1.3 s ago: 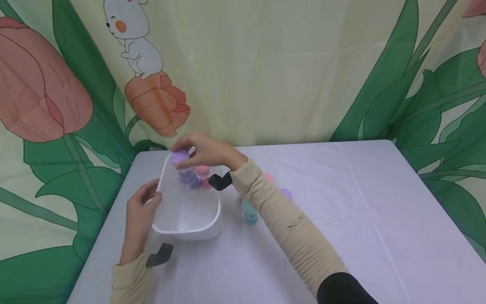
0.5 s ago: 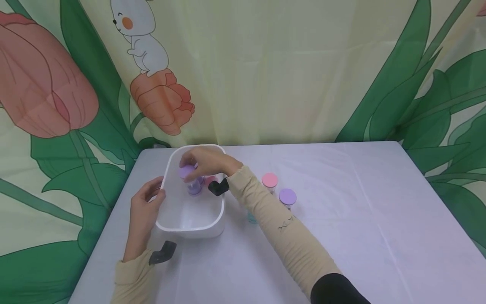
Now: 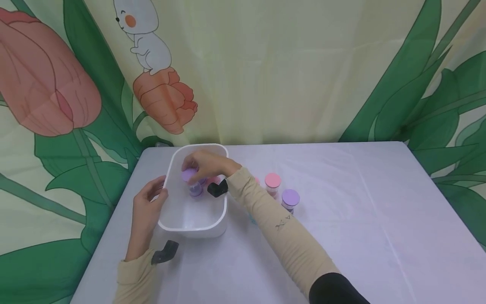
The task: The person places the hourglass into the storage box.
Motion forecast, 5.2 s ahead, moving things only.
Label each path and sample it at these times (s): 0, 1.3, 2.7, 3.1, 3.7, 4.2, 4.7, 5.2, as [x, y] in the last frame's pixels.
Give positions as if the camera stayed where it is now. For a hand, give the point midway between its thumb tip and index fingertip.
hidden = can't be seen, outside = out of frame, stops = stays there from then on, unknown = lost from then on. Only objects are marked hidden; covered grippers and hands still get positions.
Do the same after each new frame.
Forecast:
right hand: [188, 179] [188, 174] [220, 159] [234, 160] [253, 165] [265, 171] [273, 176] [275, 182]

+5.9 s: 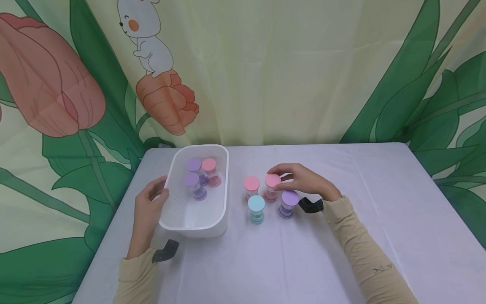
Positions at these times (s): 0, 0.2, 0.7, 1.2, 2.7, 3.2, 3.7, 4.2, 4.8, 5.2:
pink hourglass: [272, 187] [273, 186] [276, 177] [277, 170] [256, 157] [244, 157] [231, 156] [218, 156] [207, 161] [203, 164]
right hand: [274, 183] [275, 181] [279, 173] [280, 165] [258, 151] [245, 152] [231, 150] [217, 148] [205, 153] [201, 156]

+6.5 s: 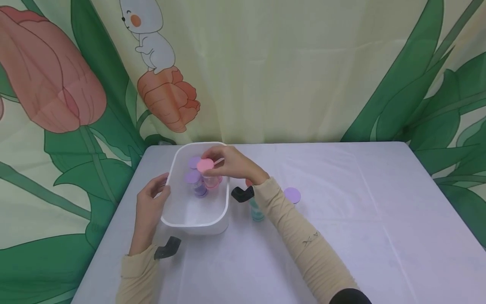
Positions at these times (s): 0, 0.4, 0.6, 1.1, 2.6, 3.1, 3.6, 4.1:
pink hourglass: [208, 173] [208, 179] [209, 179] [209, 182] stops
right hand: [204, 169] [205, 175] [206, 177] [207, 179] [210, 185] [208, 182] [212, 174] [229, 172]

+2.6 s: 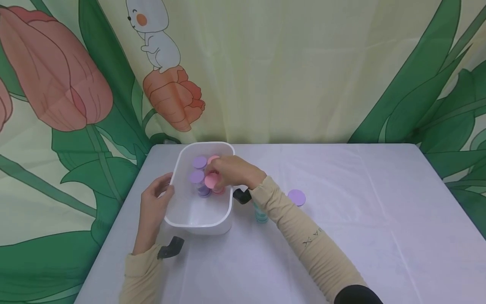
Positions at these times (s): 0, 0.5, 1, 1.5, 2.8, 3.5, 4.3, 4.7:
purple hourglass: [296, 199] [296, 199] [296, 199] [296, 199] [296, 199] [296, 199] [295, 212] [295, 212]
right hand: [213, 185] [212, 182] [216, 174] [233, 173] [277, 183] [287, 194] [294, 203] [295, 203]

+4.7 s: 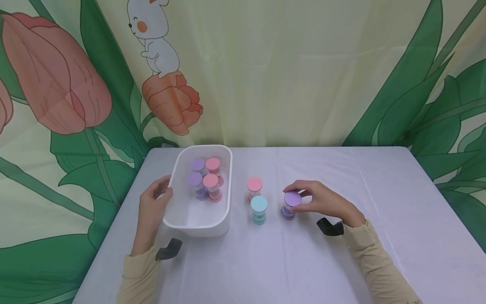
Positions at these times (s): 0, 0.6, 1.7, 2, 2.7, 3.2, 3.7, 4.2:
purple hourglass: [290, 205] [286, 198] [271, 178] [264, 174] [248, 170] [239, 168] [224, 168] [208, 171]
right hand: [291, 203] [288, 195] [276, 174] [269, 170] [254, 164] [242, 162] [226, 162] [209, 164]

